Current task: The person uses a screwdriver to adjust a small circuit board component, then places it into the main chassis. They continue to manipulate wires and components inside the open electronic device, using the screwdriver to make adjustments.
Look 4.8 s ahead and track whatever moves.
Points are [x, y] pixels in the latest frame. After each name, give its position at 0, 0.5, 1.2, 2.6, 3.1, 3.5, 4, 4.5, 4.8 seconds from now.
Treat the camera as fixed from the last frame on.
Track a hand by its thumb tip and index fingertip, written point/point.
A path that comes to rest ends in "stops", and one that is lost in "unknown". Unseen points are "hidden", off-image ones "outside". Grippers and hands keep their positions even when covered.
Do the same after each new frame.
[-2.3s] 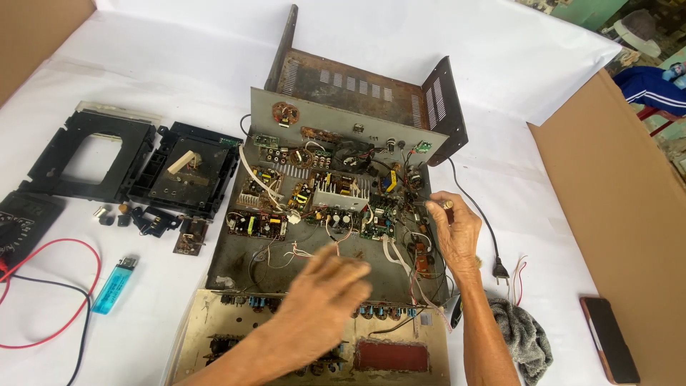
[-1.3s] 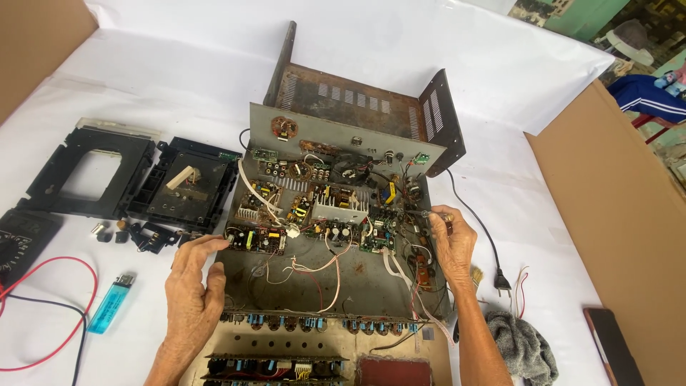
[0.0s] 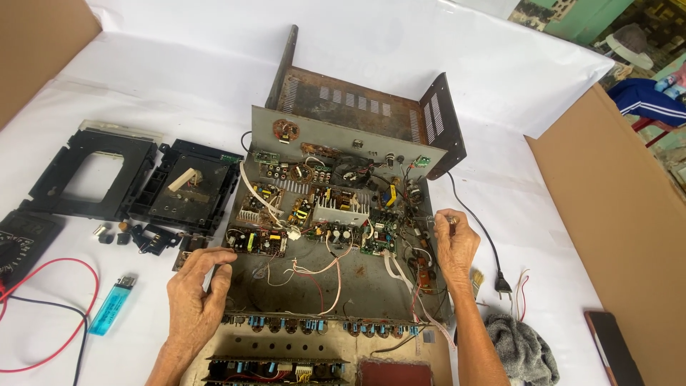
small screwdriver with clear handle and brass cap: [449, 220] [450, 221] [444, 222] [395, 234] [398, 233] [391, 237] [372, 230] [366, 226] [364, 226]
left hand: [223, 268]/[236, 259] [223, 268]/[235, 260] [224, 269]/[236, 261] [226, 267]/[235, 266] [238, 281]/[237, 273] [243, 282]/[243, 273] stops
right hand: [440, 215]/[440, 215] [439, 215]/[439, 214] [434, 217]/[435, 216] [383, 233]/[383, 226] [387, 234]/[386, 228] [380, 238]/[379, 231] [362, 231]/[359, 220] [356, 230]/[353, 219] [355, 228]/[353, 218]

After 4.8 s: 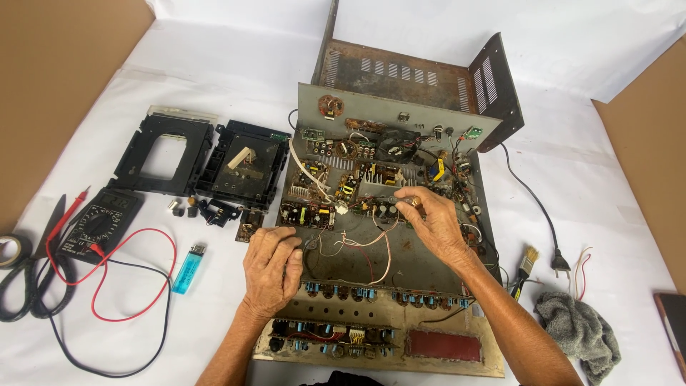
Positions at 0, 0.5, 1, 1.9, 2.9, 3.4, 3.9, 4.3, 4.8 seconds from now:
small screwdriver with clear handle and brass cap: [409, 200] [411, 202] [404, 202] [412, 200] [404, 203] [408, 202] [405, 209] [399, 210] [392, 209]
right hand: [400, 203]/[397, 193] [400, 204]/[398, 196] [395, 202]/[391, 193] [402, 199]/[400, 191] [396, 205]/[394, 200] [398, 203]/[397, 201] [388, 210]/[391, 209] [408, 196]/[398, 210] [395, 208]/[386, 221]

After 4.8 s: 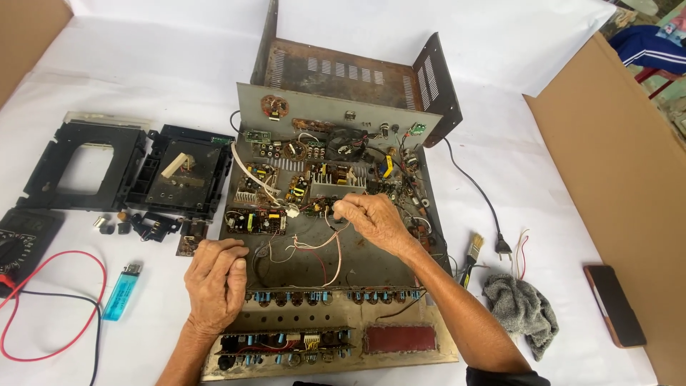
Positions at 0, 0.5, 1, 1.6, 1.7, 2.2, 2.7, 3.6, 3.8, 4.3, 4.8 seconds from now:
small screwdriver with clear handle and brass cap: [339, 208] [355, 210] [351, 206] [347, 195] [333, 197] [314, 198] [317, 196] [318, 195] [321, 192] [307, 201] [306, 198]
right hand: [341, 207]/[335, 221] [331, 210]/[350, 223] [333, 213]/[336, 215] [326, 199]/[321, 194] [314, 201]/[309, 198] [296, 206]/[293, 202] [297, 203]/[296, 199] [301, 200]/[293, 193] [300, 199]/[298, 188] [291, 211]/[288, 206] [292, 205]/[290, 202]

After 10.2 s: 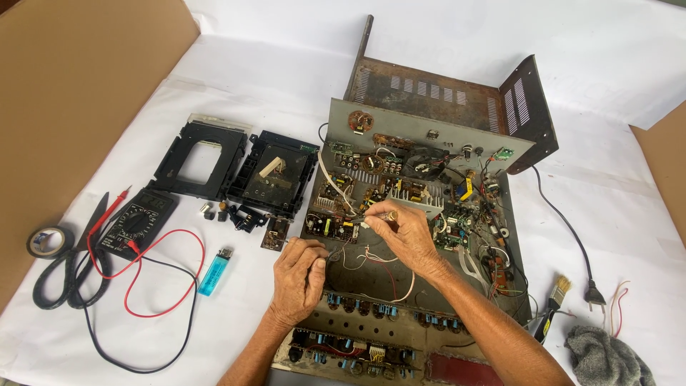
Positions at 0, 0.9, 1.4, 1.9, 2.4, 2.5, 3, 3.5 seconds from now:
small screwdriver with clear handle and brass cap: [383, 216] [381, 216] [381, 218] [383, 217] [372, 222] stops
left hand: [321, 258]/[327, 256] [321, 258]/[327, 256] [321, 258]/[327, 256] [321, 258]/[330, 258] [286, 242]/[310, 232] [289, 239]/[314, 230] [294, 237]/[315, 229] [297, 241]/[314, 235]
right hand: [368, 218]/[366, 216] [367, 220]/[365, 218] [367, 220]/[367, 218] [366, 216]/[364, 212] [360, 223]/[356, 215] [359, 225]/[354, 217] [357, 227]/[350, 220] [360, 229]/[353, 223]

